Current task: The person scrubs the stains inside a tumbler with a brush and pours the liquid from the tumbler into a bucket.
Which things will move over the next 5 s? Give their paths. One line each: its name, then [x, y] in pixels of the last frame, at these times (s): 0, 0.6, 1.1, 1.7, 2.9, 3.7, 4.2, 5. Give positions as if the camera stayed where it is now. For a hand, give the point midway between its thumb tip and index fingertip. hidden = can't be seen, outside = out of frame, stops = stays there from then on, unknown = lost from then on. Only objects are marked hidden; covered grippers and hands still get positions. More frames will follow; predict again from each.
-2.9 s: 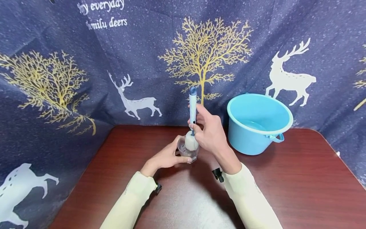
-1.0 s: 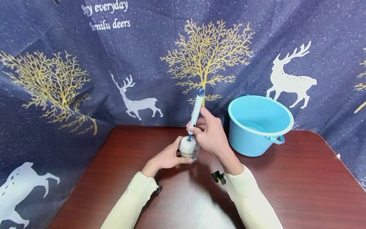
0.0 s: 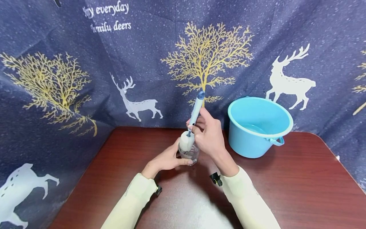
blue and white sponge-head brush: [193, 120] [195, 120] [197, 121] [194, 125] [189, 131] [191, 131] [191, 130] [193, 125]
right hand: [189, 121] [192, 121] [194, 121] [191, 127] [187, 133] [188, 134] [188, 133] [190, 127]

